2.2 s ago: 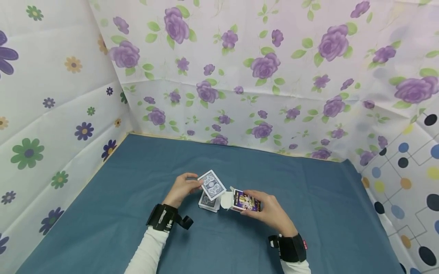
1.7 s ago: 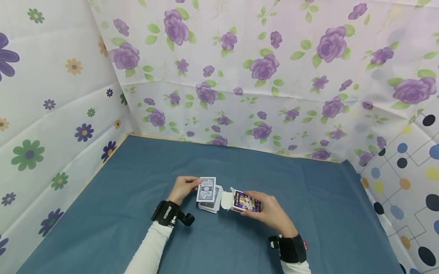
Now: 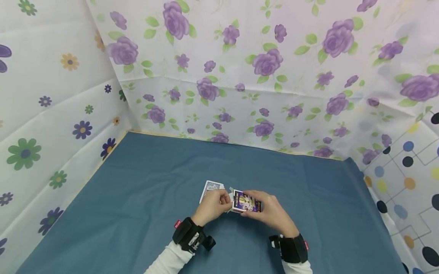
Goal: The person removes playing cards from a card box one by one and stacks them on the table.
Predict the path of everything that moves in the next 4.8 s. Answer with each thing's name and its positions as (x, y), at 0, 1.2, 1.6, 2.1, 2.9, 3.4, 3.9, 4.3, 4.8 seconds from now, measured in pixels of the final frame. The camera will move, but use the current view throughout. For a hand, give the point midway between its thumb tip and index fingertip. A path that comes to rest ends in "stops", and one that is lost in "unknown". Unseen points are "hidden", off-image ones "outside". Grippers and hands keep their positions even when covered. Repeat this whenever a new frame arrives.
blue-backed playing card: hidden (221, 193) (214, 189) (207, 191) (212, 193) stops
left hand: (228, 202) (208, 185) (203, 178) (203, 179) (206, 182) (215, 183) (227, 204) (227, 206) (218, 199)

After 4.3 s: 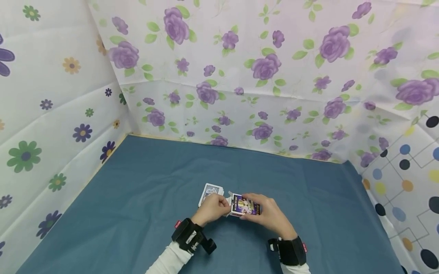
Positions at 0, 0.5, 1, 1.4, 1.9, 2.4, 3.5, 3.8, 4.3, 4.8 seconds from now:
blue-backed playing card: hidden (226, 200) (217, 194) (211, 195) (209, 197) (209, 197) (211, 194) (211, 194) (211, 194) hidden
blue-backed playing card: hidden hidden hidden hidden hidden hidden hidden (227, 198) (219, 191) (208, 193)
left hand: (227, 208) (217, 201) (207, 185) (206, 183) (205, 182) (205, 185) (227, 205) (219, 199) (207, 187) (203, 179)

